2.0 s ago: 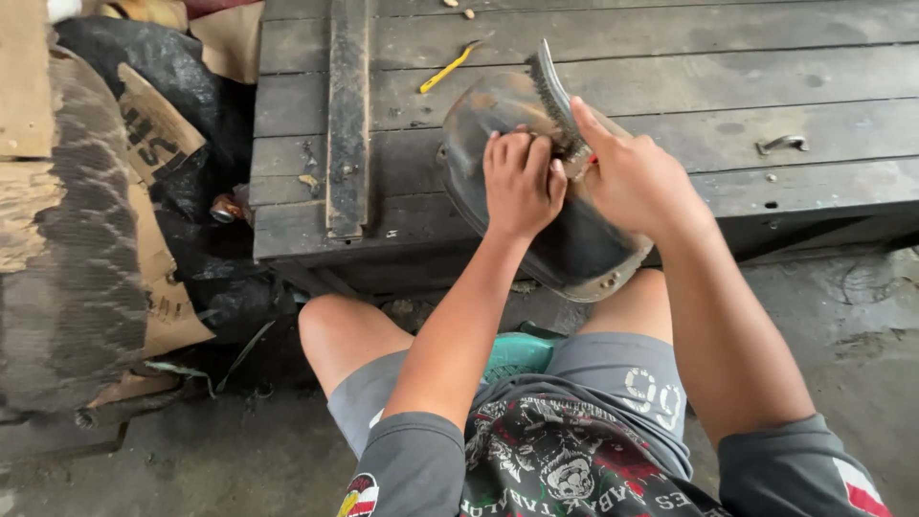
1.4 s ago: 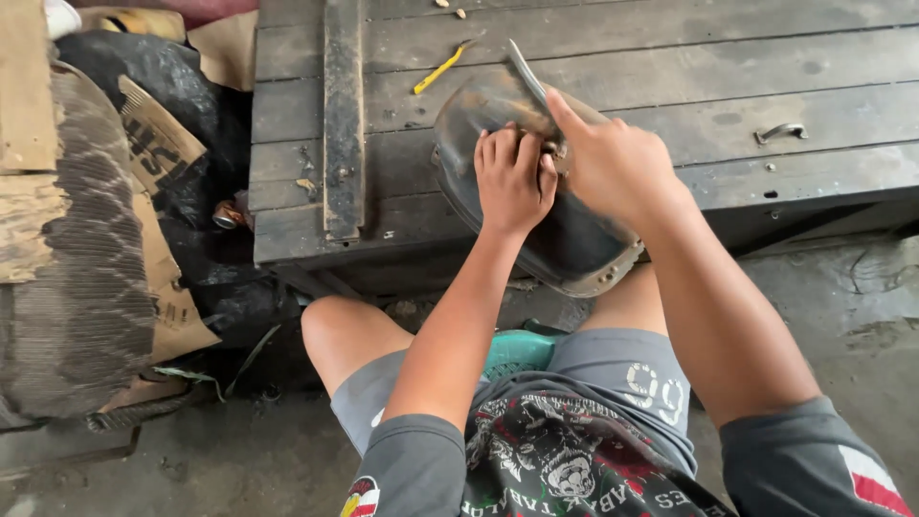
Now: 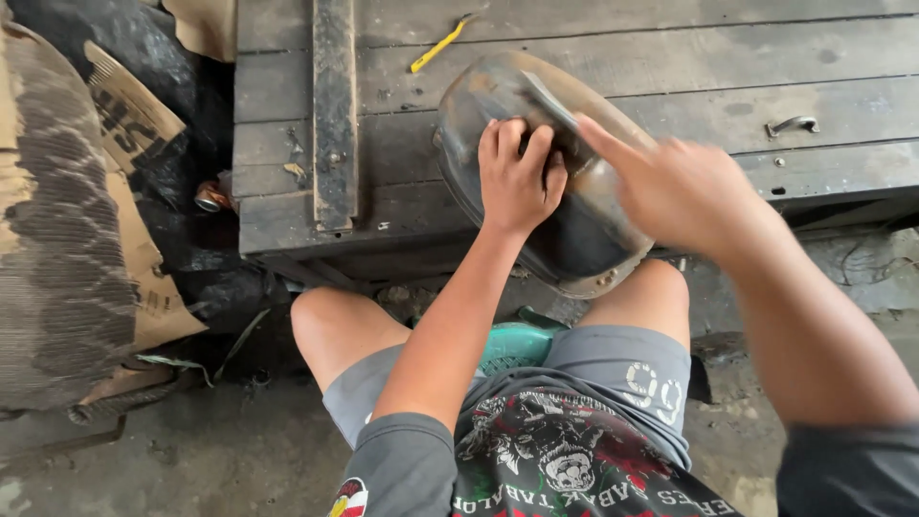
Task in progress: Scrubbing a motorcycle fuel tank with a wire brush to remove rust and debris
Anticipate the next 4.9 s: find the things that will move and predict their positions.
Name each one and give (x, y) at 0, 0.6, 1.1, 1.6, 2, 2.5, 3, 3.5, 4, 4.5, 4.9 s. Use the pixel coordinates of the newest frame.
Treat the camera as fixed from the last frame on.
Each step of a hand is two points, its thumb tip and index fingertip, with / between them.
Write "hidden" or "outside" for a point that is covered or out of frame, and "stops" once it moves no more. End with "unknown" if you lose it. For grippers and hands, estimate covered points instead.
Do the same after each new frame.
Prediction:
wire brush with red handle: (582, 129) (632, 175) (565, 115) (545, 96) (624, 157) (542, 87) (613, 114) (630, 152) (573, 89) (723, 182) (699, 223)
left hand: (553, 150)/(546, 137) (551, 149)/(543, 141) (553, 149)/(542, 145) (554, 148)/(547, 137) (550, 148)/(545, 135) (549, 147)/(546, 135) (551, 145)/(548, 129) (555, 151)/(553, 143) (556, 142)/(549, 132) (555, 141)/(547, 130) (576, 172)/(539, 155)
right hand: (636, 180)/(583, 120) (682, 229)/(640, 166) (624, 168)/(567, 110) (586, 129)/(544, 84) (665, 215)/(630, 151) (573, 120)/(543, 66) (643, 162)/(618, 95) (648, 210)/(637, 144) (611, 116)/(570, 72) (715, 233)/(738, 167) (676, 257)/(681, 234)

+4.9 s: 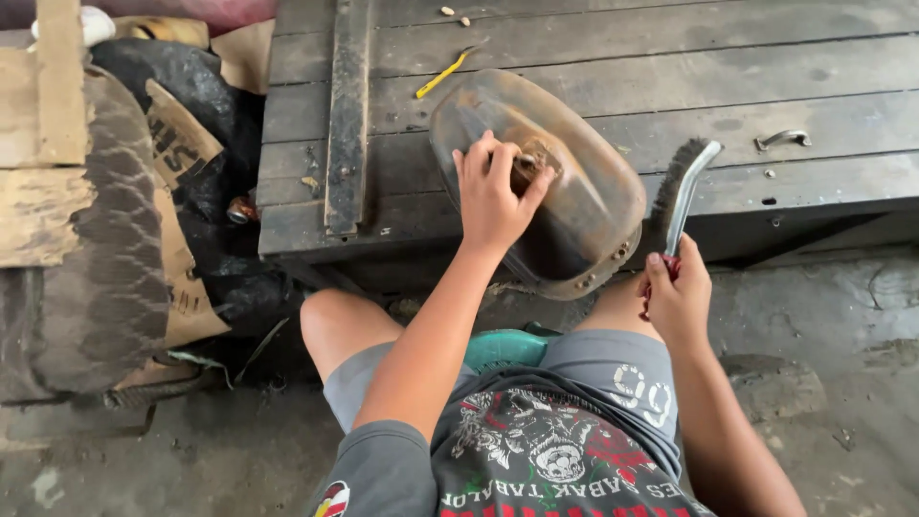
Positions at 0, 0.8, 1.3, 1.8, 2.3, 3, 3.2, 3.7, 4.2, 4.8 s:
rusty metal fuel tank: (538, 181) (551, 202) (555, 189) (537, 196) (542, 211) (541, 196) (548, 197) (537, 199) (386, 245) (392, 259)
wire brush with red handle: (676, 223) (654, 265) (622, 269) (602, 275) (616, 276) (613, 229) (615, 238) (612, 235) (483, 261) (491, 273)
left hand: (550, 172)/(518, 159) (574, 241)/(555, 229) (565, 189)/(543, 183) (558, 232)/(501, 160) (559, 265)/(510, 208) (498, 224)/(472, 178) (509, 244)/(466, 185) (503, 264)/(456, 186) (348, 304)/(286, 229) (379, 319)/(332, 256)
right hand: (655, 255)/(660, 234) (607, 295)/(638, 267) (568, 295)/(603, 284) (564, 309)/(581, 286) (594, 309)/(621, 266) (594, 249)/(606, 227) (594, 265)/(604, 244) (594, 256)/(597, 240) (471, 287)/(466, 280) (484, 298)/(478, 280)

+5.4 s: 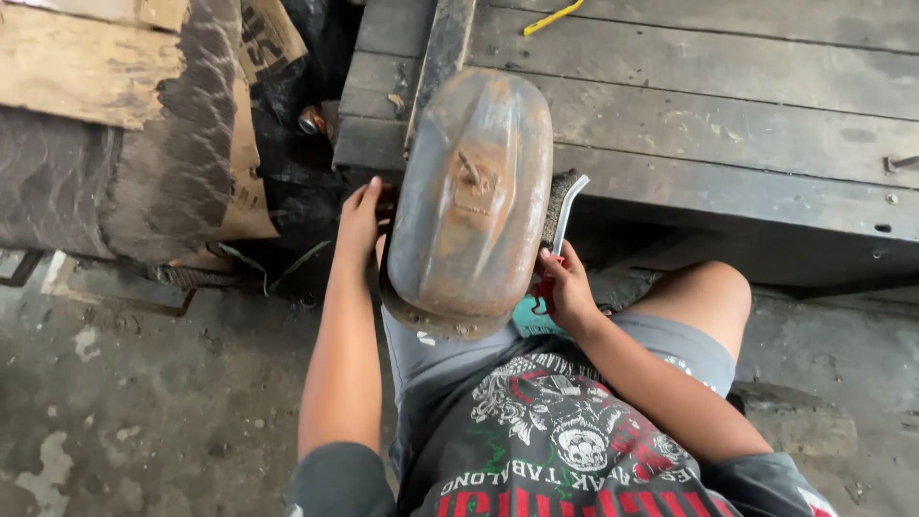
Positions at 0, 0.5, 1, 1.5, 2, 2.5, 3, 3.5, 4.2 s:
rusty metal fuel tank: (470, 198) (471, 199) (464, 224) (418, 274) (449, 239) (466, 203) (459, 194) stops
wire brush with red handle: (559, 237) (560, 217) (582, 155) (519, 234) (543, 250) (549, 221) (602, 260) (594, 230) (509, 182)
left hand: (385, 172)/(377, 182) (404, 200)/(403, 202) (342, 215)/(347, 213) (323, 267)/(334, 265) (379, 235)/(389, 236) (400, 200)/(403, 199) (380, 196)/(372, 176) (484, 224)/(443, 152) (482, 245)/(447, 164)
right hand: (544, 253)/(543, 240) (537, 244)/(535, 256) (499, 262)/(489, 265) (485, 291)/(477, 287) (517, 277)/(512, 293) (522, 242)/(525, 260) (571, 274)/(553, 282) (595, 271)/(599, 247) (525, 232)/(507, 172)

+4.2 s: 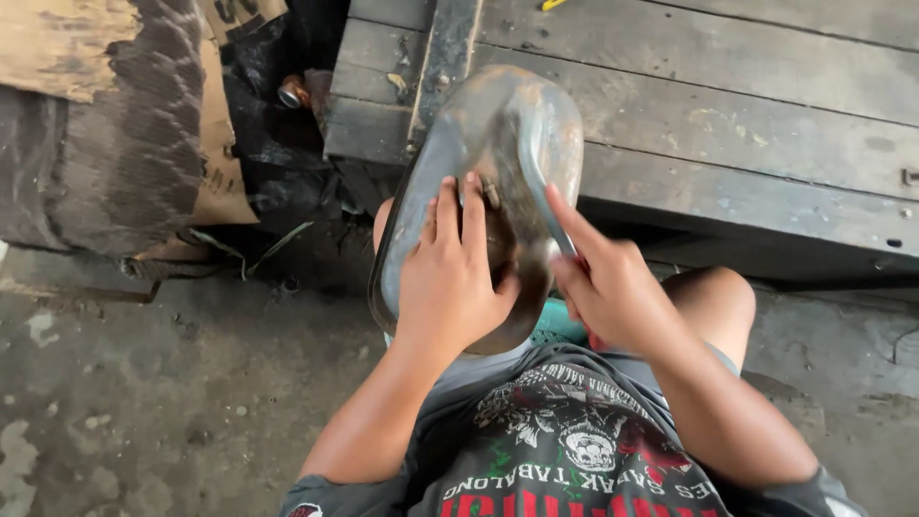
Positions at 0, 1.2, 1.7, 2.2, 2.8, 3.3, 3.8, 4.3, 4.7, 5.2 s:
rusty metal fuel tank: (478, 210) (481, 220) (484, 226) (481, 228) (482, 226) (483, 223) (484, 218) stops
wire brush with red handle: (546, 208) (559, 235) (539, 206) (486, 132) (604, 243) (555, 184) (561, 157) (565, 159) (552, 194) (545, 234)
left hand: (506, 272)/(472, 180) (496, 275)/(467, 188) (507, 282)/(466, 192) (503, 279)/(461, 191) (505, 279)/(477, 195) (505, 281)/(485, 199) stops
right hand: (563, 267)/(544, 196) (574, 297)/(571, 226) (571, 283)/(547, 213) (525, 197)/(499, 126) (620, 316)/(616, 242) (576, 260)/(560, 189) (570, 234)/(572, 159) (568, 233)/(575, 154) (557, 263)/(560, 192) (563, 306)/(554, 242)

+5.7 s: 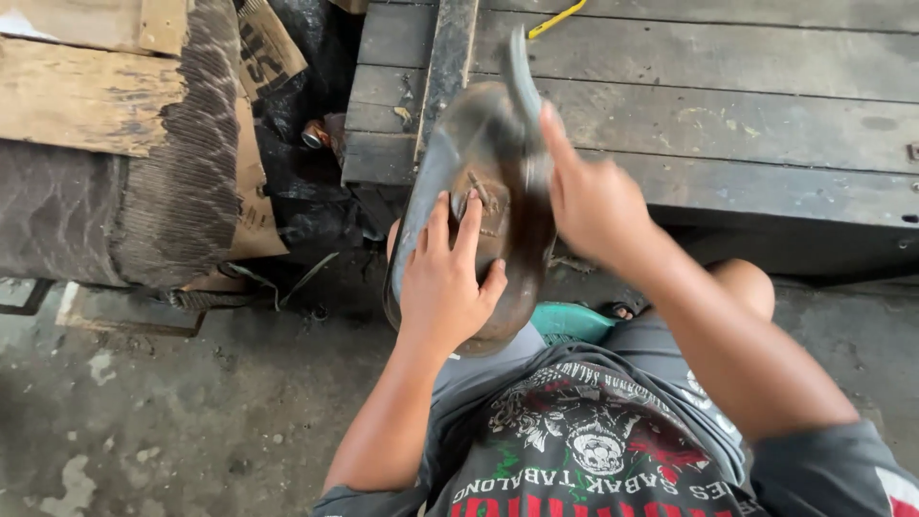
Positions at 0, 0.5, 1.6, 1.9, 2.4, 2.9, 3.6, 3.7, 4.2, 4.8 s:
wire brush with red handle: (531, 115) (556, 96) (555, 209) (563, 113) (602, 175) (549, 106) (560, 100) (569, 134) (517, 85) (531, 128)
right hand: (554, 178)/(542, 114) (588, 165)/(563, 103) (596, 277)/(561, 222) (581, 181)/(567, 125) (622, 239)/(617, 178) (583, 164)/(560, 109) (590, 153)/(572, 102) (604, 199)/(580, 145) (562, 140)/(527, 98) (570, 179)/(539, 138)

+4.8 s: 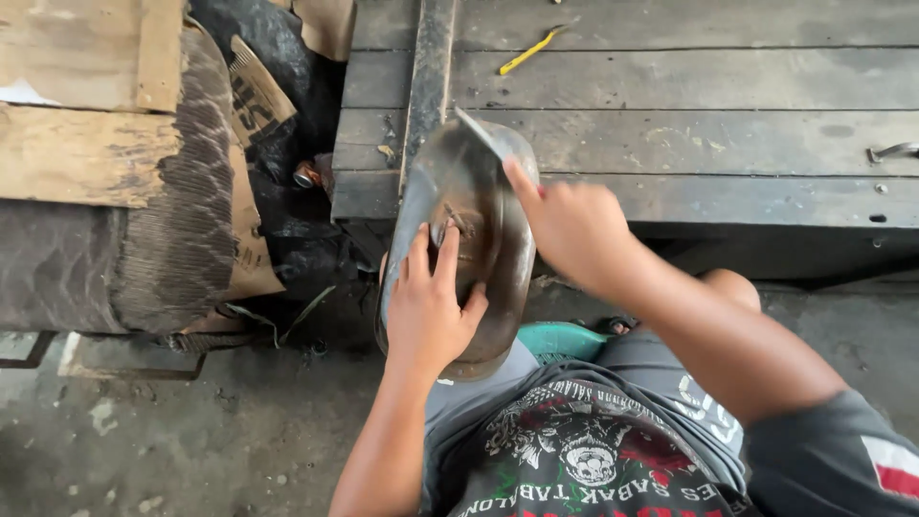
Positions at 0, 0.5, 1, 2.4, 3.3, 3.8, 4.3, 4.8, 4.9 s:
wire brush with red handle: (504, 158) (501, 215) (494, 214) (479, 200) (486, 117) (517, 214) (520, 183) (516, 114) (523, 126)
right hand: (545, 202)/(513, 166) (551, 263)/(510, 225) (546, 267)/(509, 229) (540, 253)/(493, 211) (539, 166)/(498, 123) (570, 270)/(528, 228) (567, 246)/(533, 192) (558, 169)/(525, 118) (567, 185)/(535, 133)

